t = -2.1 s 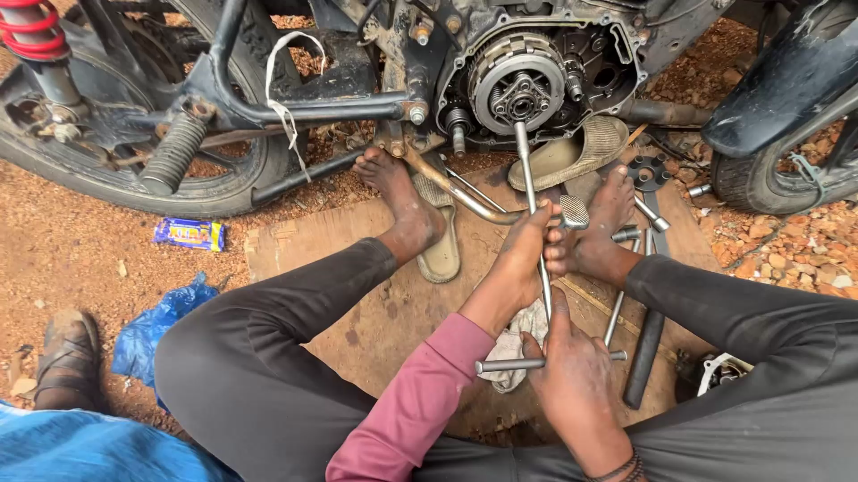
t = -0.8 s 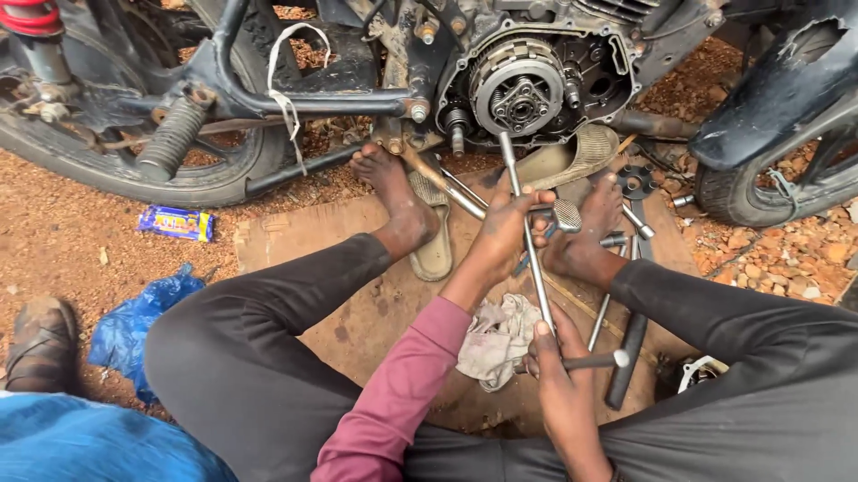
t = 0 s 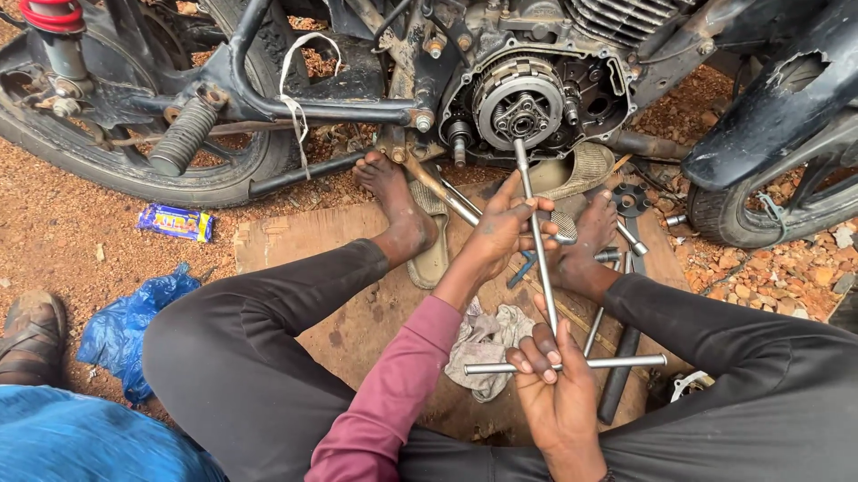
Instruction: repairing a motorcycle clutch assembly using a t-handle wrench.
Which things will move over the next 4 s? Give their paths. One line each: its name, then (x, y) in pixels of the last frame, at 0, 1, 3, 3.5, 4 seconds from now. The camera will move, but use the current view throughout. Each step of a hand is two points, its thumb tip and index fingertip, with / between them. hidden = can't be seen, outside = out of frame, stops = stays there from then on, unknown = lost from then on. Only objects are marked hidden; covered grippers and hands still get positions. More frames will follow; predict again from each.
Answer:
long steel T-handle socket wrench: (540, 257) (538, 257) (545, 233) (547, 242) (540, 256)
left hand: (532, 200)/(515, 169) (552, 228)/(544, 214) unknown
right hand: (569, 325)/(536, 302) (523, 370)/(563, 328) (525, 309)/(554, 270) (531, 317)/(557, 278) (543, 383)/(588, 358)

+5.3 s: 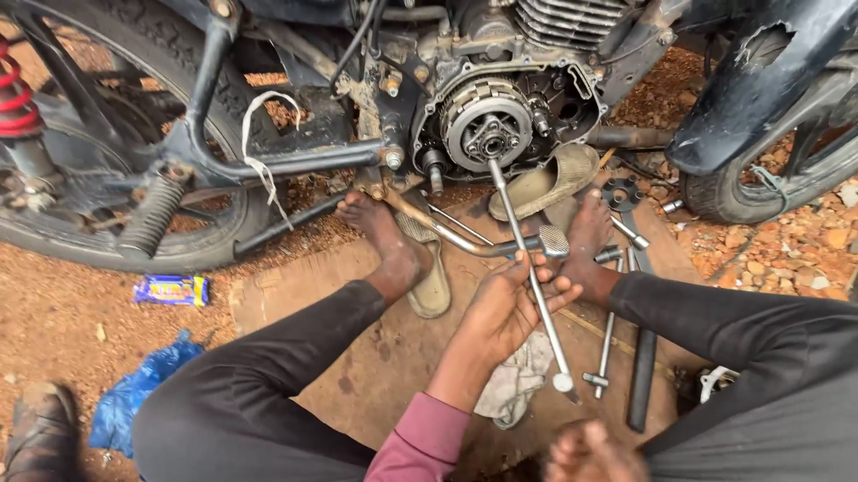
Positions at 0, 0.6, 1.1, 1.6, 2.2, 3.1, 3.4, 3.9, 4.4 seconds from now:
long steel T-handle socket wrench: (531, 273) (535, 275) (537, 291) (524, 278) (532, 279) (526, 273) (530, 271) stops
left hand: (527, 257)/(542, 261) (551, 307)/(562, 299) (548, 312)/(564, 303) (545, 303)/(550, 304) (541, 291)/(550, 292) (535, 289)/(546, 272) (537, 285)/(544, 267) (533, 288)/(542, 267) (534, 277)/(544, 260)
right hand: (599, 424)/(580, 422) (567, 380)/(601, 345) (550, 417)/(569, 384) (541, 400)/(567, 350) (569, 369)/(556, 341) (539, 385)/(545, 356) (591, 441)/(583, 429) (547, 374)/(559, 322) (597, 418)/(598, 395)

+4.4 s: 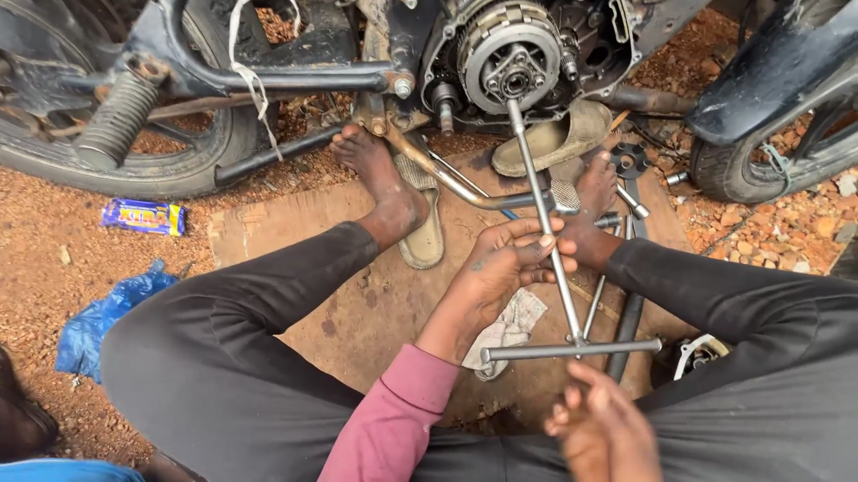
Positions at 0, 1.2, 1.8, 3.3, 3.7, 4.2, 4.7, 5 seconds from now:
long steel T-handle socket wrench: (547, 230) (542, 234) (538, 235) (528, 220) (577, 249) (574, 230) (577, 238) (583, 227)
left hand: (550, 240)/(560, 224) (541, 238)/(557, 218) (537, 235)/(554, 216) (470, 238)/(477, 230) (544, 264)/(549, 255) (608, 283)/(634, 271) (588, 268)/(599, 237) (598, 293)/(620, 262)
right hand: (598, 390)/(600, 368) (553, 337)/(597, 281) (576, 320)/(514, 291) (478, 331)/(460, 323) (579, 337)/(560, 339) (613, 370)/(582, 347) (597, 375)/(631, 347) (596, 363)/(599, 365)

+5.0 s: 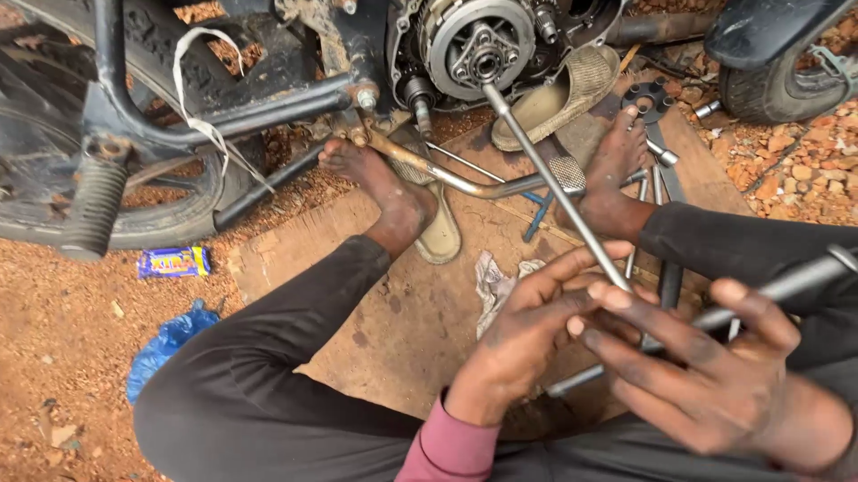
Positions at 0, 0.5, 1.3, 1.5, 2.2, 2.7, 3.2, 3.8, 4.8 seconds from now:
long steel T-handle socket wrench: (574, 220) (556, 222) (567, 239) (565, 233) (559, 232) (558, 231) (554, 225) (540, 227) (567, 217)
left hand: (601, 291)/(623, 249) (593, 291)/(609, 271) (589, 288)/(607, 254) (588, 284)/(608, 251) (584, 283)/(599, 245) (586, 281)/(599, 241) (578, 272)/(594, 235) (571, 271)/(584, 235) (583, 255)/(597, 213)

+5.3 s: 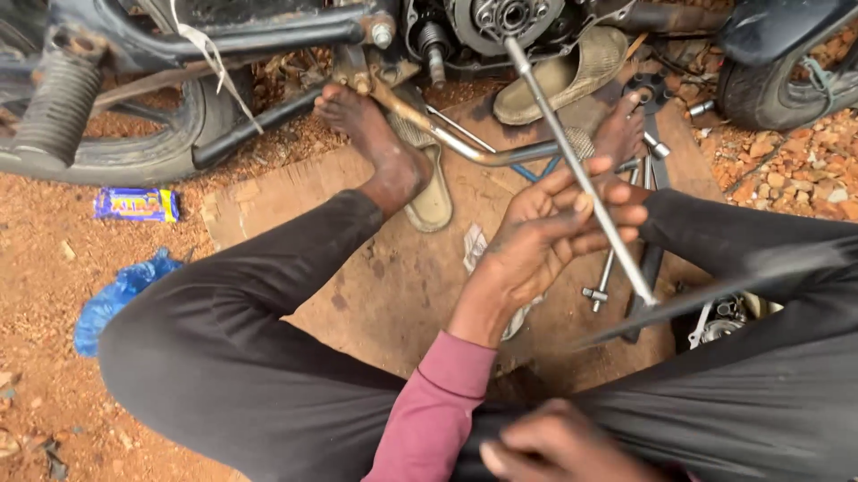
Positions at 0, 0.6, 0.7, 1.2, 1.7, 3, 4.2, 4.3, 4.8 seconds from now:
long steel T-handle socket wrench: (585, 181) (572, 185) (580, 189) (575, 176) (582, 173) (559, 155) (552, 148) (555, 147) (571, 148)
left hand: (585, 209)/(603, 165) (585, 198)/(593, 147) (588, 194)/(600, 144) (575, 184)/(586, 143) (589, 195)/(606, 171) (564, 169)/(575, 133) (551, 161)/(566, 122) (553, 158)/(567, 117) (574, 180)/(590, 117)
right hand: (513, 454)/(535, 451) (534, 409)/(540, 366) (516, 409)/(515, 361) (610, 429)/(593, 396) (563, 274)/(589, 216) (594, 270)/(576, 216) (623, 263)/(575, 207) (627, 259)/(578, 202) (610, 290)/(608, 211)

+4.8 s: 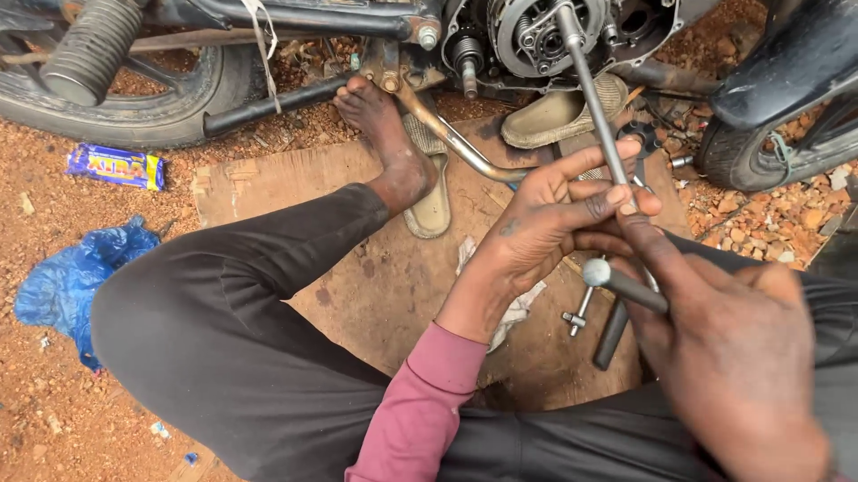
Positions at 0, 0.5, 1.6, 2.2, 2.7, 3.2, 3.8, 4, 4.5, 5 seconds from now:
long steel T-handle socket wrench: (617, 169) (639, 179) (624, 162) (631, 157) (623, 155) (636, 159) (632, 159) (633, 159) (585, 160) (600, 156)
left hand: (620, 198)/(633, 145) (638, 191)/(648, 140) (632, 199)/(647, 157) (635, 179)/(654, 141) (621, 178)/(642, 140) (638, 196)/(652, 143) (633, 194)/(644, 140) (639, 199)/(644, 145) (618, 179)/(628, 110) (617, 180)/(622, 132)
right hand: (631, 307)/(644, 232) (728, 320)/(629, 247) (619, 309)/(600, 231) (601, 329)/(667, 301) (706, 309)/(701, 282) (663, 282)/(730, 223) (755, 367)/(705, 307) (811, 333)/(768, 305) (579, 338)/(572, 301) (774, 342)/(809, 306)

